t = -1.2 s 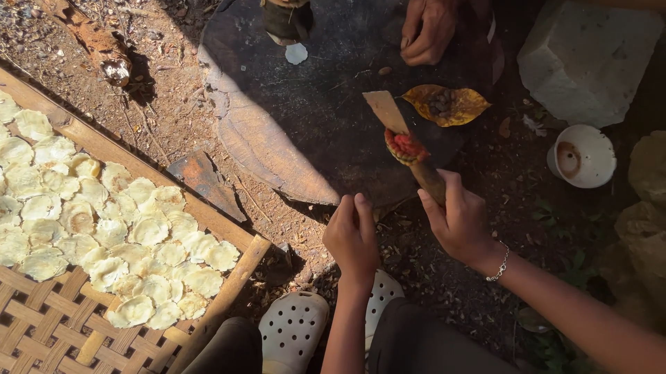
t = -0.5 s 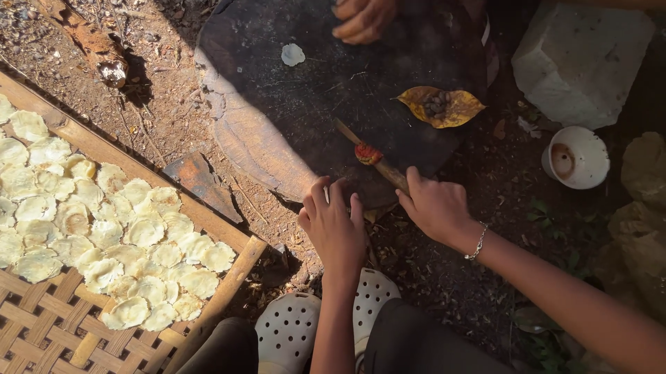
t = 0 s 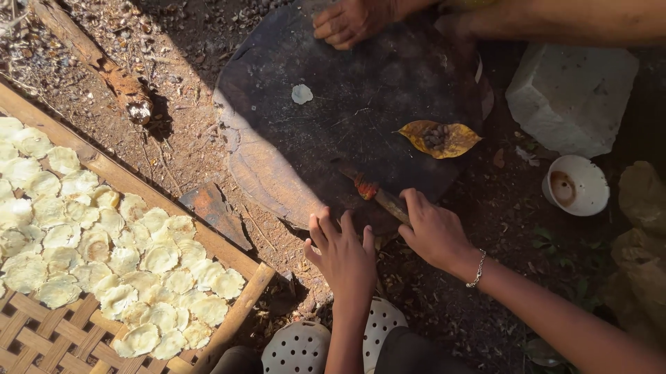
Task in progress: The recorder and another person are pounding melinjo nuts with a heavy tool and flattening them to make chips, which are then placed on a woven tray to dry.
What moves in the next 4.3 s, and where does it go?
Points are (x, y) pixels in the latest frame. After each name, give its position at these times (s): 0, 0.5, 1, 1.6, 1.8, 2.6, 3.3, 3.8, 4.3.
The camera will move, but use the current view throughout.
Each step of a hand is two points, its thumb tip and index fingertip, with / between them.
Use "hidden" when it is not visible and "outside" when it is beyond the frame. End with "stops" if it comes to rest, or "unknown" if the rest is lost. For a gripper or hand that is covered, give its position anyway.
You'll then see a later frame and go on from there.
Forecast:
left hand: (367, 228)/(344, 212) (371, 229)/(339, 210) (356, 219)/(330, 195) (362, 192)/(326, 156) (358, 133)/(303, 80) (343, 223)/(316, 186) (340, 245)/(334, 201) (331, 238)/(323, 200) (329, 235)/(313, 196)
right hand: (402, 225)/(409, 201) (385, 219)/(402, 207) (378, 202)/(388, 165) (376, 191)/(391, 128) (406, 160)/(416, 94) (353, 213)/(376, 172) (338, 228)/(361, 190) (335, 226)/(355, 193) (336, 225)/(343, 208)

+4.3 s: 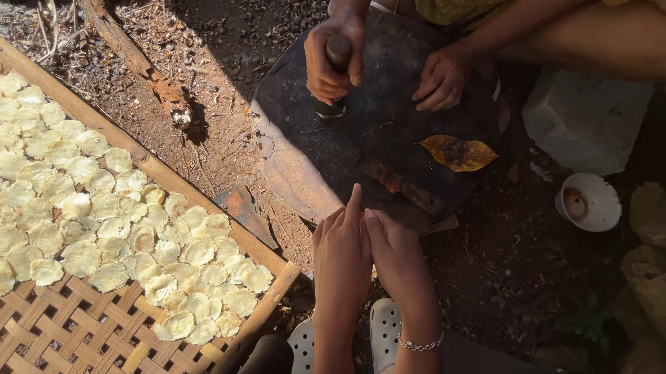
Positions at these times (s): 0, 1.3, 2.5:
left hand: (365, 219)/(352, 187) (364, 207)/(352, 179) (367, 200)/(337, 165)
right hand: (371, 211)/(375, 199) (364, 204)/(363, 197) (382, 221)/(406, 182)

